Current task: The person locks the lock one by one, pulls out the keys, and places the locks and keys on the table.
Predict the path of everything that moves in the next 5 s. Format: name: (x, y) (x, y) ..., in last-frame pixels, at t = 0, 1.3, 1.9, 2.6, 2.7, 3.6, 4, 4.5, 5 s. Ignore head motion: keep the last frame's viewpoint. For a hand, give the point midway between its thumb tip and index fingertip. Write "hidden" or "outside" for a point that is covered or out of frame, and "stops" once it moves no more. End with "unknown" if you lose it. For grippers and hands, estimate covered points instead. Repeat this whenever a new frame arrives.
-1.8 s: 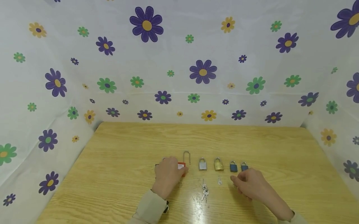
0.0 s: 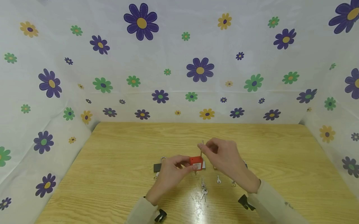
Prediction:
left hand: (190, 160) (192, 163) (191, 163) (188, 157) (188, 157) (187, 157) (187, 156) (186, 155) (185, 153)
right hand: (195, 147) (193, 149) (192, 153) (195, 164) (194, 166) (191, 170) stops

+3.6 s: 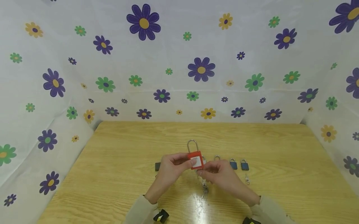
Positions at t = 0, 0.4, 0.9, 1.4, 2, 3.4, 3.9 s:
red padlock: (195, 159) (196, 159) (195, 159) (194, 157) (194, 156) (178, 153) (179, 153)
large silver key for red padlock: (199, 174) (198, 174) (198, 172) (197, 171) (197, 170) (185, 189) (183, 190)
left hand: (188, 155) (188, 155) (187, 154) (186, 152) (185, 151) (170, 149) (171, 149)
right hand: (192, 169) (191, 171) (192, 171) (192, 170) (191, 170) (182, 189) (179, 189)

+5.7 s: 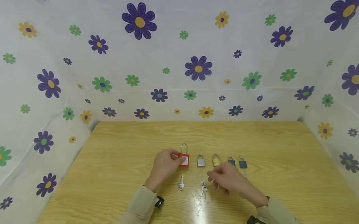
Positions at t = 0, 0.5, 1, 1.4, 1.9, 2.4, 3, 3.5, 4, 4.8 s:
black padlock: (156, 165) (156, 165) (156, 165) (156, 165) (156, 165) (159, 165) (158, 164) (161, 163) (174, 159) (191, 172)
small ringed key for black padlock: (156, 174) (156, 174) (156, 174) (156, 174) (156, 174) (157, 174) (157, 175) (156, 173) (167, 176) (187, 182)
left hand: (177, 154) (176, 153) (176, 154) (175, 154) (155, 156) (156, 165) (156, 166) (159, 162) (171, 159) (186, 171)
right hand: (201, 173) (205, 172) (207, 174) (208, 175) (207, 176) (207, 178) (209, 178) (208, 177) (204, 167) (193, 168)

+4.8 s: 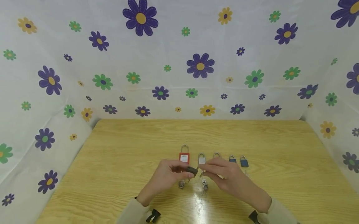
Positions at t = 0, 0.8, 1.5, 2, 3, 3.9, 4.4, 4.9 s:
small ringed key for black padlock: (188, 180) (190, 182) (190, 182) (190, 182) (193, 182) (195, 184) (195, 182) (194, 175)
left hand: (187, 169) (189, 171) (190, 171) (189, 169) (189, 169) (190, 171) (190, 169) (186, 161)

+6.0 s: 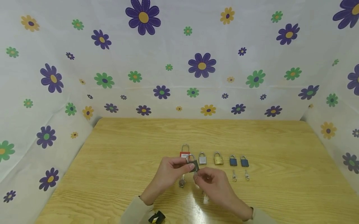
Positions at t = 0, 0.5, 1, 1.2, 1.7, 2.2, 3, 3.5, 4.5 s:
black padlock: (194, 166) (195, 167) (185, 157) (179, 156) (168, 157) (159, 156) (156, 155) (158, 156) (161, 157)
small ringed key for black padlock: (196, 176) (198, 178) (199, 180) (200, 180) (200, 179) (180, 180) (162, 182) (164, 182) (164, 180)
left hand: (188, 162) (189, 162) (180, 153) (174, 152) (163, 153) (155, 151) (152, 150) (154, 152) (158, 152)
right hand: (187, 173) (190, 173) (192, 177) (193, 179) (193, 178) (175, 180) (164, 179) (164, 176) (162, 174)

